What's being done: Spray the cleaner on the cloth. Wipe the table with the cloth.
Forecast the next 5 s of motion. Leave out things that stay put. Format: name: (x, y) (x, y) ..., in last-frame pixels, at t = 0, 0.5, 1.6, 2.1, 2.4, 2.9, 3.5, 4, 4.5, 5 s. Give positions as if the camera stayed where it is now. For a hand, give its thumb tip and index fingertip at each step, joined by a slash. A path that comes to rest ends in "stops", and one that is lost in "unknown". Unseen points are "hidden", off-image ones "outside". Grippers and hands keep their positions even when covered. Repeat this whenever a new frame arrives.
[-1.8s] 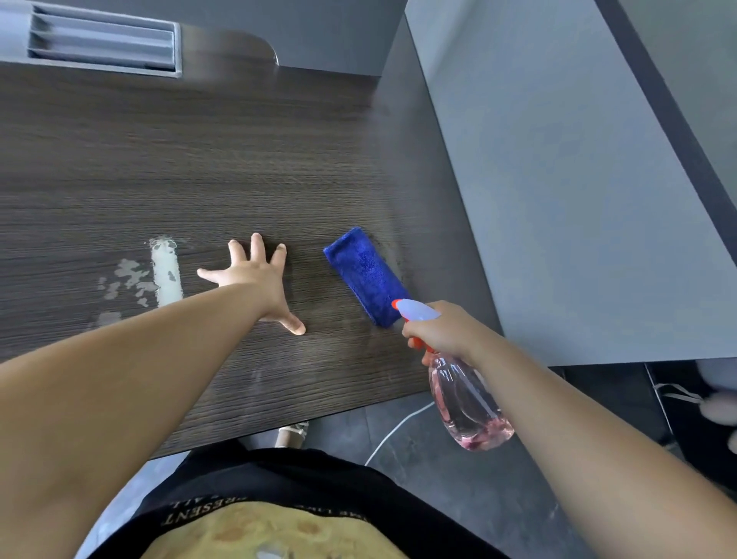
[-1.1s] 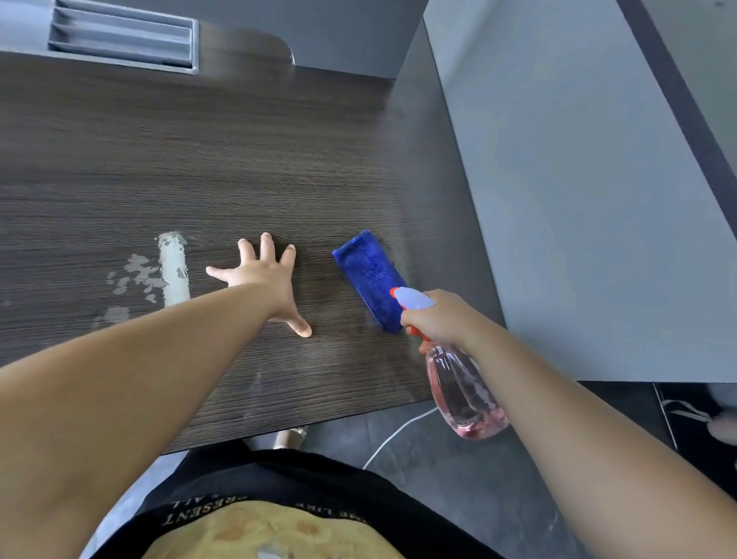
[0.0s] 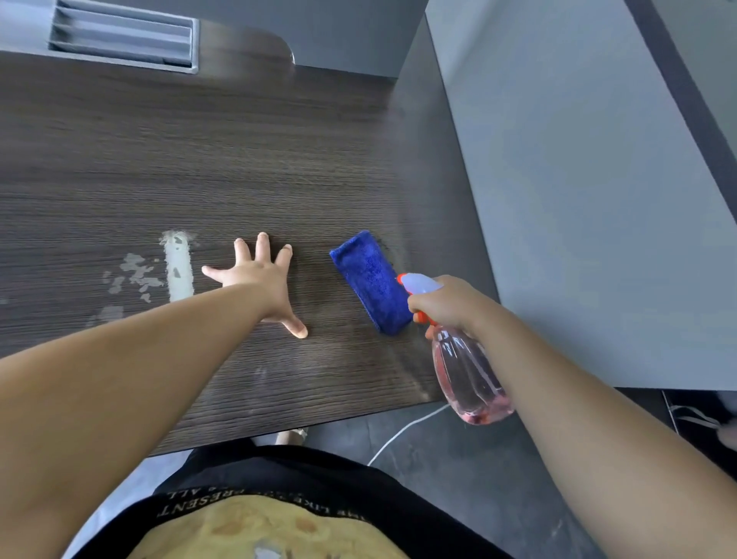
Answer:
pink spray bottle with red trigger: (461, 355) (468, 389) (465, 364) (455, 203) (448, 197) (426, 134) stops
folded blue cloth: (372, 282) (372, 282) (372, 282) (372, 282) (372, 282) (372, 282) (368, 280) (372, 268) (395, 274) (393, 300)
left hand: (308, 340)/(287, 245) (309, 342)/(288, 246) (308, 342)/(287, 250) (316, 289)/(298, 206) (314, 292)/(296, 210) (316, 287)/(297, 207) (314, 286)/(296, 208) (316, 287)/(298, 210) (294, 303)/(279, 238) (297, 313)/(278, 251)
right hand: (413, 301)/(399, 289) (415, 329)/(413, 325) (418, 305)/(412, 290) (456, 162)/(473, 145) (423, 196)/(462, 166) (402, 151)/(430, 132) (369, 267)/(383, 249) (352, 282)/(364, 256) (382, 276)/(387, 239) (369, 301)/(382, 273)

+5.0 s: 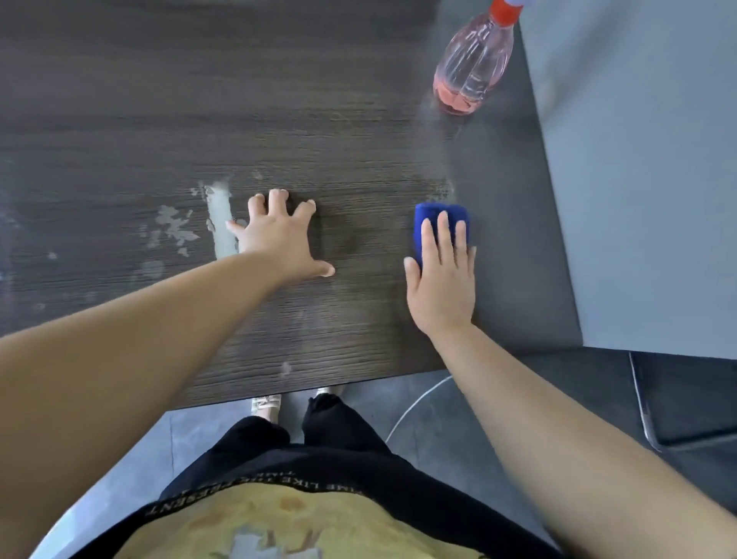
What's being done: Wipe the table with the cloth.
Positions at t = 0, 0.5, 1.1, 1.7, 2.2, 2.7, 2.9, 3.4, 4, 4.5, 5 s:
folded blue cloth: (441, 256) (371, 295) (247, 318) (323, 254) (349, 188) (324, 146) (261, 150) (266, 134) (271, 100) (260, 71) (199, 59)
left hand: (336, 269)/(313, 201) (245, 293)/(231, 241) (198, 354)/(175, 257) (192, 307)/(165, 243) (193, 270)/(161, 182) (192, 269)/(161, 185) (194, 259)/(157, 183) (196, 241)/(155, 139) (196, 239)/(155, 138) (194, 232)/(156, 137) (61, 201)/(8, 134)
right hand: (414, 256)/(428, 225) (337, 297)/(361, 259) (232, 351)/(228, 308) (313, 256)/(306, 221) (330, 191)/(338, 154) (308, 153)/(304, 117) (236, 163)/(239, 119) (247, 150)/(244, 108) (263, 113)/(246, 84) (253, 84)/(242, 45) (194, 72)/(183, 32)

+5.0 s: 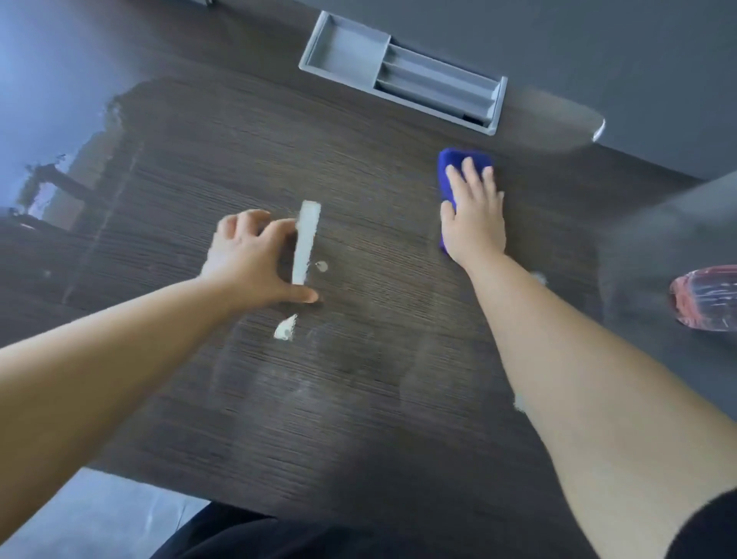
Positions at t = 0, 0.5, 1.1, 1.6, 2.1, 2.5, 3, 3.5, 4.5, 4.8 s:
folded blue cloth: (465, 198) (431, 179) (381, 244) (365, 317) (370, 400) (386, 434) (346, 452) (245, 434) (234, 380) (251, 345)
left hand: (319, 296)/(294, 218) (286, 310)/(257, 216) (287, 308)/(258, 217) (298, 329)/(278, 250) (309, 404)/(297, 339) (306, 405)/(292, 341) (295, 404)/(290, 349) (157, 412)/(141, 335) (154, 419)/(146, 341) (147, 423)/(145, 346)
right hand: (449, 202)/(454, 166) (408, 175)/(427, 142) (351, 244)/(377, 213) (334, 325)/(352, 284) (356, 434)/(350, 386) (351, 456)/(367, 403) (317, 477)/(331, 424) (211, 470)/(223, 413) (221, 407)/(224, 359) (212, 350)/(240, 310)

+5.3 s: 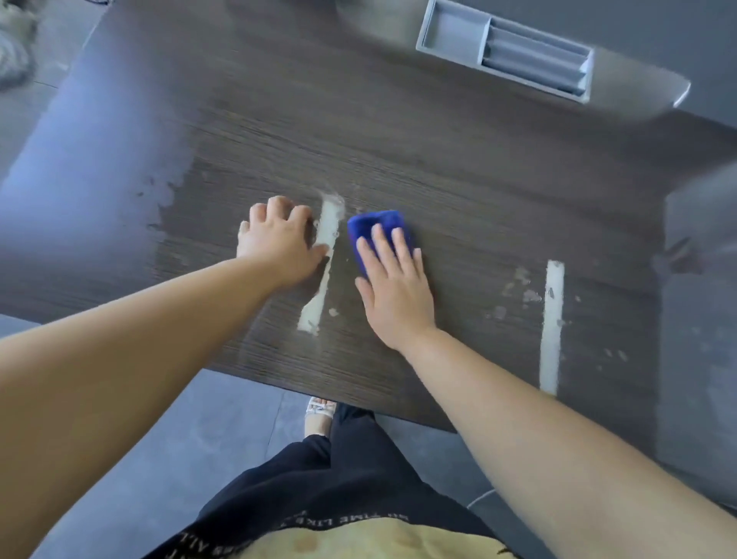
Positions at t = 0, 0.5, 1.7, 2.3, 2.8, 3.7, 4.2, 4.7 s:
folded blue cloth: (385, 257) (383, 223) (493, 134) (403, 115) (365, 105) (315, 101) (259, 159) (243, 178)
left hand: (329, 244)/(308, 210) (318, 227)/(290, 194) (347, 231)/(315, 165) (348, 232)/(317, 159) (345, 231)/(318, 154) (342, 193)/(310, 150) (245, 249)/(185, 180) (241, 265)/(187, 180)
right hand: (361, 277)/(363, 242) (375, 250)/(362, 223) (469, 135)/(496, 109) (380, 130)/(386, 99) (355, 130)/(345, 99) (306, 124)/(298, 104) (263, 188)/(245, 166) (246, 208)/(227, 186)

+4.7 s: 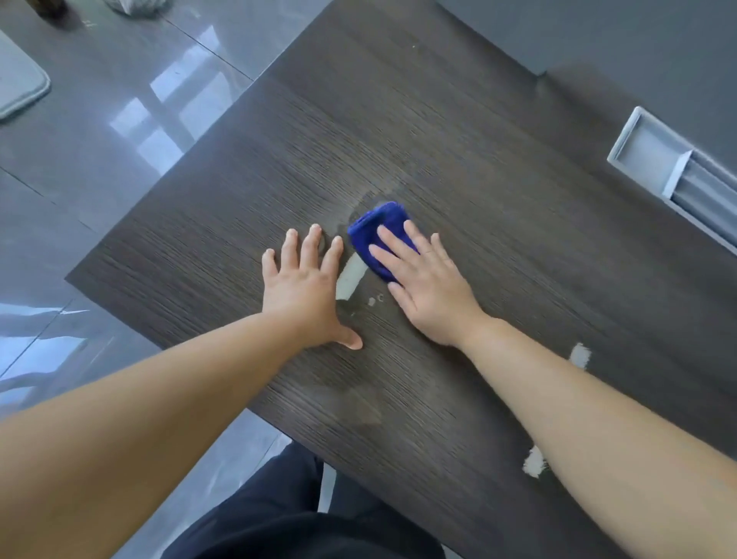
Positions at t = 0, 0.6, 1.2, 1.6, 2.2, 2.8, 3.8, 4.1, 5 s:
folded blue cloth: (394, 247) (394, 288) (402, 294) (324, 309) (369, 306) (439, 406) (500, 486) (361, 415) (275, 353)
left hand: (363, 341)/(335, 229) (288, 330)/(288, 271) (250, 375)/(248, 305) (254, 370)/(252, 300) (225, 350)/(241, 311) (277, 412)/(291, 376) (286, 451)/(309, 398) (224, 406)/(246, 356) (202, 403)/(225, 338)
right hand: (387, 282)/(371, 246) (394, 319)/(377, 283) (392, 313)/(383, 274) (331, 344)/(311, 310) (363, 338)/(348, 299) (421, 429)/(420, 381) (482, 498)/(484, 449) (324, 433)/(348, 388) (245, 397)/(258, 343)

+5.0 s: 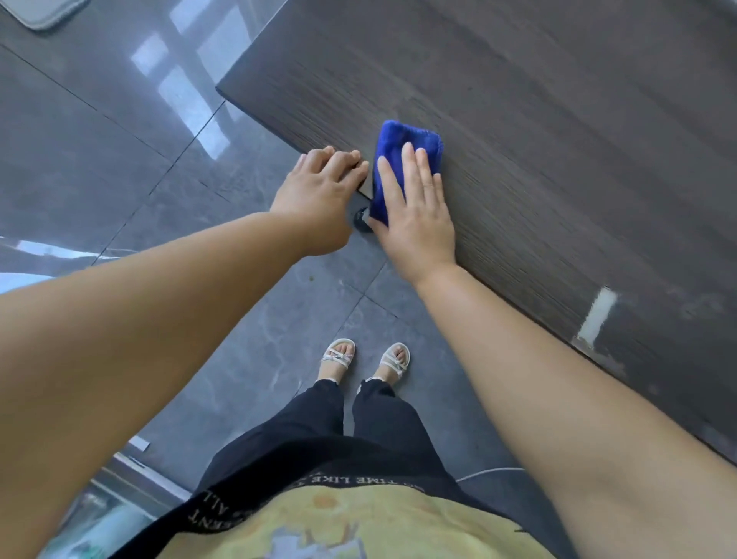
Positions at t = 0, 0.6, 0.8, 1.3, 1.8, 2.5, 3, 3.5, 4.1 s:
folded blue cloth: (404, 173) (431, 192) (517, 268) (511, 256) (541, 275) (620, 335) (723, 419) (715, 414) (725, 416)
left hand: (344, 212)/(363, 151) (358, 213)/(361, 160) (396, 239)/(405, 201) (457, 284)/(460, 242) (450, 282)/(466, 235) (538, 336)/(562, 289) (609, 381)/(635, 334) (646, 404)/(668, 362) (669, 426)/(705, 380)
right hand: (372, 219)/(388, 164) (390, 235)/(411, 179) (484, 297)/(502, 251) (471, 297)/(496, 248) (487, 312)/(523, 267) (568, 355)/(607, 319) (666, 434)/(717, 403) (673, 437)/(718, 406) (674, 446)/(721, 410)

